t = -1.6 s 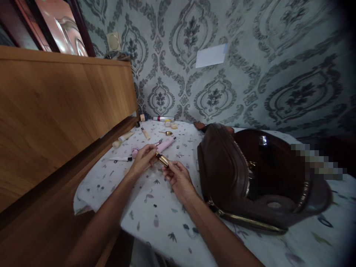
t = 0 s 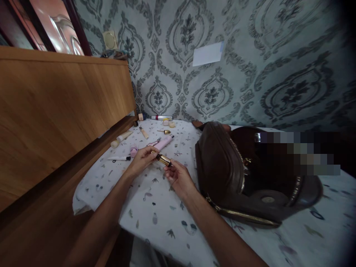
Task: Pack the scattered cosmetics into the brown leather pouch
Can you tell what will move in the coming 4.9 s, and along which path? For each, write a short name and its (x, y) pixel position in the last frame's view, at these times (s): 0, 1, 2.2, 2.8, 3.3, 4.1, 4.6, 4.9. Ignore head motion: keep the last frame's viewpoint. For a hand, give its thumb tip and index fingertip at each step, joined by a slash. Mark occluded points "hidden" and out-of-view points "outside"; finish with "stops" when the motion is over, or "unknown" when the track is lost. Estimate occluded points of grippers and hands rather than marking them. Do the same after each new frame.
gold cosmetic tube: (164, 159) (166, 160) (238, 125) (253, 153) hidden hidden hidden hidden
left hand: (158, 153)/(159, 153) (158, 153)/(160, 152) (238, 111)/(227, 109) (248, 150)/(250, 150) (235, 157)/(234, 156) (235, 167)/(234, 165) (233, 167)/(237, 167) (253, 156)/(252, 155)
right hand: (169, 157)/(169, 163) (174, 155)/(166, 166) (177, 155)/(172, 163) stops

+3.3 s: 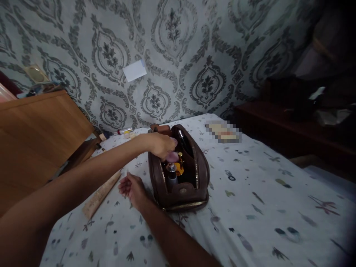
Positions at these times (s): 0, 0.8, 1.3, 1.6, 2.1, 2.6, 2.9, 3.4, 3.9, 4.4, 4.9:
gold cosmetic tube: hidden hidden hidden hidden (161, 157) (161, 157) (164, 156) (168, 155) (172, 153) hidden hidden
left hand: (161, 160)/(163, 157) (164, 167)/(165, 165) (162, 168)/(164, 167) (168, 156)/(168, 155) (120, 175)/(125, 174) (132, 147)/(138, 145) (166, 156)/(167, 154) (166, 162)/(166, 160) (168, 152)/(166, 149) (186, 157)/(182, 153) (182, 159)/(182, 158)
right hand: (127, 170)/(122, 181) (126, 170)/(122, 182) (126, 171)/(122, 182) (125, 170)/(122, 182) (125, 171)/(123, 178) (119, 183)/(119, 187) (118, 184)/(119, 191) (117, 186)/(118, 193) (117, 188)/(119, 196) (116, 188)/(119, 198) (117, 191)/(114, 194)

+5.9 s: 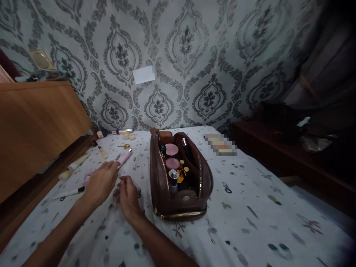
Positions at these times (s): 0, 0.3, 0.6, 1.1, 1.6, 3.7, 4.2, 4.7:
beige jar with navy lid: (100, 134) (100, 134) (100, 134) (100, 134) (100, 134) hidden (108, 142) (106, 139)
left hand: (119, 170)/(121, 168) (120, 190)/(124, 180) (121, 189)/(122, 177) (116, 186)/(118, 174) (117, 185)/(121, 169) (102, 136)/(102, 130) (110, 136)/(106, 134) (105, 137)/(108, 138)
right hand: (121, 181)/(117, 180) (118, 185)/(112, 181) (113, 190)/(109, 190) stops

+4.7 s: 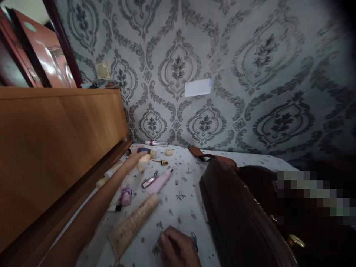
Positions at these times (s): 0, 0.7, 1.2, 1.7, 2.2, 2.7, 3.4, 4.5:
beige jar with navy lid: (146, 152) (177, 243) (171, 251) (171, 244) (175, 231) (187, 227) (285, 201) outside
left hand: (148, 152)/(148, 152) (180, 235)/(168, 202) (175, 233)/(168, 202) (165, 218)/(167, 204) (162, 209)/(163, 198) (179, 227)/(169, 196) (318, 237)/(283, 173) (323, 254)/(281, 214)
right hand: (160, 232)/(161, 251) (182, 211)/(173, 209) (180, 217)/(175, 209) (179, 222)/(179, 209) (178, 226)/(178, 209) (185, 228)/(184, 210) (189, 227)/(181, 220) (185, 223)/(182, 221)

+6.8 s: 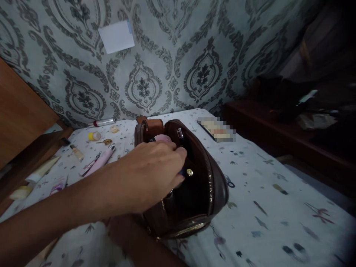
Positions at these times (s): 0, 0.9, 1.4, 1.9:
beige jar with navy lid: (182, 171) (197, 184) (193, 187) (193, 187)
left hand: (180, 177)/(179, 175) (204, 194)/(195, 169) (189, 200)/(187, 180) (190, 204)/(191, 171)
right hand: (103, 187)/(100, 185) (97, 192)/(94, 197) unknown

